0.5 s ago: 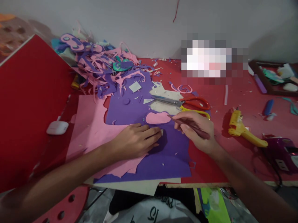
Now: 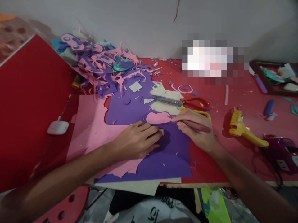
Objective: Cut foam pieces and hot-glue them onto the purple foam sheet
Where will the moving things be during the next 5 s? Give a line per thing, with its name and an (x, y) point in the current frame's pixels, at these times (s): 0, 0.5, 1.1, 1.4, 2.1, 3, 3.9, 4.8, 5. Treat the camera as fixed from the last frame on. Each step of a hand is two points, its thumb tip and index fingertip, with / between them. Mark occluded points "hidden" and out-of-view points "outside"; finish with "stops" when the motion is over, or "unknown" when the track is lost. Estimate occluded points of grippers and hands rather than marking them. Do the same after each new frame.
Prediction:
reddish-brown pen: (191, 125) (183, 124) (179, 125) (179, 125) (179, 126) (180, 125) (180, 127) (180, 129) (180, 130)
right hand: (178, 122)/(172, 124) (172, 126)/(170, 126) (170, 128)/(169, 128) (170, 129)/(169, 129) (170, 130)/(169, 130) (171, 130)/(170, 131) (171, 133)/(170, 133) stops

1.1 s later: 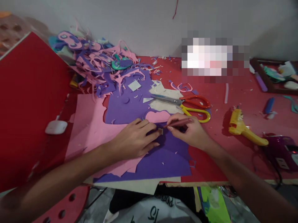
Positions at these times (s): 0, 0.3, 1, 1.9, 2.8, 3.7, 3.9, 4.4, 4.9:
reddish-brown pen: (179, 124) (178, 124) (178, 125) (180, 124) (179, 126) (179, 127) (179, 129) stops
right hand: (169, 127)/(169, 127) (169, 128)/(168, 128) (170, 129)/(168, 129) (171, 129)/(170, 130) (171, 132)/(169, 132) (170, 133)/(169, 133) stops

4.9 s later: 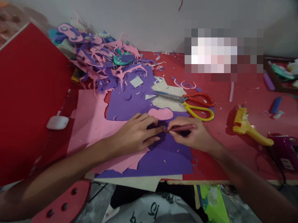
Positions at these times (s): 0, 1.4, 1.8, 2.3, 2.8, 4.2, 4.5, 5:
reddish-brown pen: (181, 128) (184, 125) (188, 120) (178, 114) (175, 115) stops
left hand: (158, 138)/(164, 130) (158, 137)/(165, 129) (159, 138)/(164, 129) (160, 142)/(163, 128) (160, 143)/(163, 128) (159, 145)/(162, 128) stops
right hand: (173, 132)/(170, 132) (174, 129)/(172, 130) (176, 123)/(176, 125) (168, 119)/(170, 121) (167, 122)/(169, 123) (165, 121)/(167, 123) stops

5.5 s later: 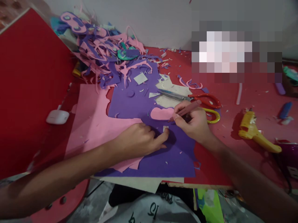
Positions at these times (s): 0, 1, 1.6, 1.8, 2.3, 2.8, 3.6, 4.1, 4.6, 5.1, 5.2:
reddish-brown pen: (186, 110) (182, 113) (177, 116) (177, 115) (175, 114) (213, 130) (175, 150) (174, 150) (176, 150) (179, 152) (178, 152)
left hand: (162, 145)/(165, 131) (171, 152)/(165, 130) (171, 153)/(165, 130) (171, 153)/(165, 130) (171, 153)/(166, 130) (166, 142)/(166, 128) (157, 130)/(167, 132) unknown
right hand: (174, 116)/(175, 116) (170, 119)/(173, 120) (168, 122)/(170, 123) (167, 122)/(169, 123) (167, 121)/(168, 122) (192, 124)/(189, 123) (171, 146)/(167, 138) (171, 145)/(167, 137) (171, 145)/(168, 138) (174, 147)/(169, 139) (173, 147)/(169, 138)

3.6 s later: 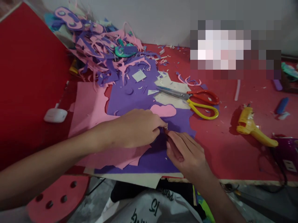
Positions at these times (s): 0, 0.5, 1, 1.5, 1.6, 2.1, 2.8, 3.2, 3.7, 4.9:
reddish-brown pen: (174, 146) (173, 146) (174, 146) (178, 148) (177, 148) (181, 147) (208, 112) (177, 108) (179, 120) hidden
small whitish template piece: (166, 126) (166, 126) (166, 126) (166, 126) (166, 126) (166, 125) (164, 126) (164, 124) hidden (165, 118)
pink cloud-shaped foam piece: (163, 110) (163, 110) (163, 110) (163, 110) (163, 110) (163, 110) (163, 110) (163, 110) (163, 104) (171, 107)
right hand: (170, 142)/(166, 135) (170, 142)/(166, 134) (170, 142)/(166, 135) (172, 143)/(167, 135) (172, 143)/(167, 135) (175, 142)/(170, 136) (201, 110)/(188, 96) (180, 114)/(170, 115) (183, 114)/(169, 108) (170, 114)/(168, 106)

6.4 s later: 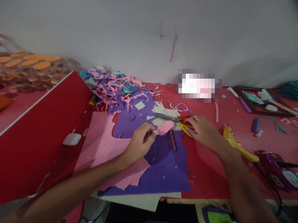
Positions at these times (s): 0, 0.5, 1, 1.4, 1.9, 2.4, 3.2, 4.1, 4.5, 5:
red and yellow scissors: (178, 120) (178, 120) (177, 117) (181, 113) (182, 119) (183, 124) (179, 129) stops
small whitish template piece: (156, 132) (157, 132) (156, 132) (156, 132) (160, 89) (173, 96) (178, 101) (177, 102) (176, 101) (174, 100)
left hand: (156, 132)/(155, 136) (156, 132)/(155, 136) (156, 133)/(155, 136) (156, 132)/(155, 136) (160, 92)/(157, 97) (174, 96)/(170, 103) (179, 103)/(176, 111) (178, 104)/(175, 113) (177, 103)/(175, 112) (175, 102)/(172, 111)
right hand: (186, 126)/(184, 123) (185, 126)/(184, 121) (186, 122)/(184, 114) (188, 120)/(187, 113) (197, 130)/(176, 141) (184, 136)/(173, 142) (178, 140)/(171, 144) stops

